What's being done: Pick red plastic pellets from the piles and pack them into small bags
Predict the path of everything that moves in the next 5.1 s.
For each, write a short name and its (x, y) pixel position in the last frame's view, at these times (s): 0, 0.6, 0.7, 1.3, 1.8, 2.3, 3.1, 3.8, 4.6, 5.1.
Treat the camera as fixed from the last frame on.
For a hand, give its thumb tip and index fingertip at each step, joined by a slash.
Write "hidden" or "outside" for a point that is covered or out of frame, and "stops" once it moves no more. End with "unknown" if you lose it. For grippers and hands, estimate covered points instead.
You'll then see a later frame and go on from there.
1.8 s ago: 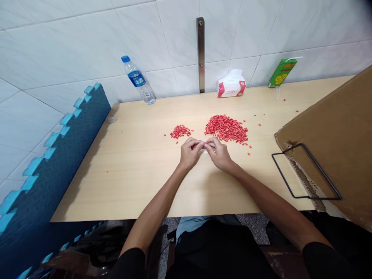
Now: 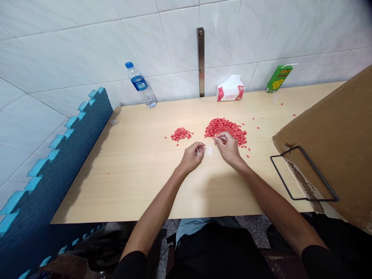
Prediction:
small red plastic pellet: (214, 138) (211, 143) (210, 143) (208, 144) (206, 146) (205, 149) (207, 146) (207, 147) (209, 149) (210, 146)
right hand: (216, 138)/(217, 139) (212, 144)/(212, 143) (211, 144)/(211, 143) (209, 144)/(207, 141) (209, 144)/(211, 143) (208, 143)/(210, 145) (207, 143)/(208, 149) (208, 143)/(209, 148) (209, 144)/(210, 153) (212, 141)/(213, 151)

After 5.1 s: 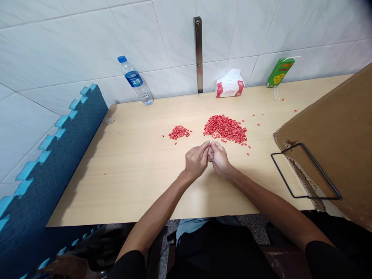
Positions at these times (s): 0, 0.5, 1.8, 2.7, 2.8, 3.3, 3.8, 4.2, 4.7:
left hand: (207, 151)/(210, 142) (209, 149)/(209, 145) (207, 149)/(209, 148) (206, 150)/(208, 149) (205, 149)/(206, 148) (182, 138)/(175, 128) (205, 153)/(205, 151) (204, 150)/(203, 152) (199, 148)/(201, 144)
right hand: (212, 139)/(212, 150) (209, 141)/(208, 147) (209, 142)/(208, 148) (207, 142)/(208, 150) (207, 142)/(206, 149) (222, 134)/(220, 135) (215, 138)/(215, 140) stops

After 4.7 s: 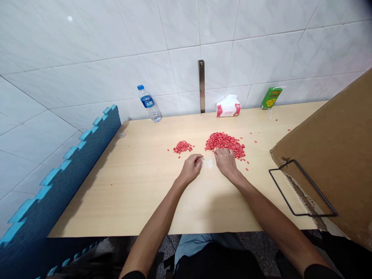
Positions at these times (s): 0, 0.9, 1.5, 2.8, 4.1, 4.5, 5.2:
left hand: (201, 162)/(203, 158) (201, 160)/(204, 159) (207, 163)/(205, 157) (209, 164)/(209, 164) (210, 166)/(209, 165) (210, 165)/(209, 165) (187, 152)/(184, 146)
right hand: (217, 153)/(215, 154) (215, 150)/(216, 153) (208, 156)/(211, 162) (208, 157)/(211, 164) (208, 157)/(211, 165) (208, 157)/(211, 165) (219, 149)/(219, 155)

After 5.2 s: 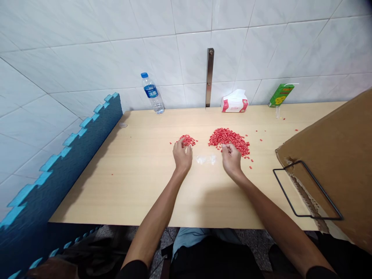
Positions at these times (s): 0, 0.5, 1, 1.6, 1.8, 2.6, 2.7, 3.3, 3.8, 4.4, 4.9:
small red plastic pellet: hidden hidden hidden (217, 148) (216, 149) (208, 157) (207, 157) (206, 158) (207, 156) stops
left hand: (190, 147)/(187, 140) (207, 162)/(207, 160) (206, 159)/(207, 161) (206, 158)/(208, 158) (205, 158)/(208, 157) (206, 154)/(202, 149) (205, 153)/(201, 148) (206, 154)/(202, 149) (205, 152)/(205, 149) (210, 156)/(208, 157) (210, 156)/(209, 157)
right hand: (224, 145)/(223, 151) (221, 150)/(221, 152) (220, 148)/(220, 150) (218, 150)/(216, 151) (217, 151)/(215, 151) (208, 158)/(209, 156) (208, 158)/(209, 157) (207, 159)/(210, 158) stops

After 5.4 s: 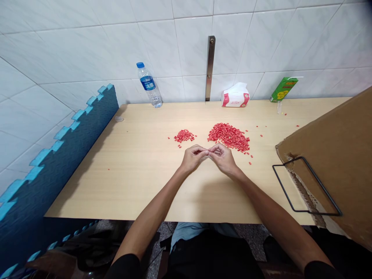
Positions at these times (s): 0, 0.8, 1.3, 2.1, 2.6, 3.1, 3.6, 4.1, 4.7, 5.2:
left hand: (210, 152)/(208, 153) (210, 154)/(208, 154) (208, 155)/(207, 154) (209, 155)/(207, 154) (199, 147)/(200, 148) (206, 154)/(206, 153) (191, 141)/(190, 135) (198, 151)/(198, 147) (197, 146)/(192, 140) (202, 147)/(195, 140)
right hand: (208, 153)/(211, 152) (208, 154)/(211, 155) (207, 155)/(210, 156) (207, 156)/(210, 156) (211, 150)/(214, 147) (222, 143)/(222, 144) stops

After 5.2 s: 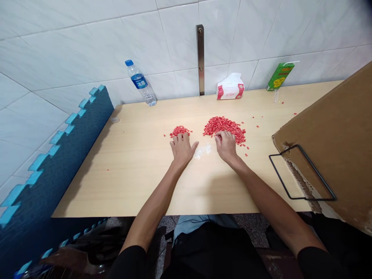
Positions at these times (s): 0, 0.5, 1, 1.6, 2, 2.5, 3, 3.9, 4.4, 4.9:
small red plastic pellet: hidden hidden (218, 134) (217, 134) (211, 137) (211, 137) (211, 137) (209, 140) (206, 143) (207, 144)
left hand: (197, 142)/(191, 135) (213, 163)/(207, 140) (210, 154)/(208, 142) (204, 148)/(205, 149) (200, 145)/(201, 146) (196, 143)/(200, 143) (197, 145)/(198, 139) (200, 145)/(197, 138) (198, 144)/(195, 141) (202, 146)/(200, 145)
right hand: (216, 137)/(215, 137) (217, 135)/(216, 136) (220, 135)/(218, 135) (218, 135)/(215, 133) (212, 140)/(210, 138) (212, 139)/(211, 138) (212, 140)/(210, 138) (210, 142)/(209, 141) (210, 140)/(211, 140) (207, 140)/(209, 148)

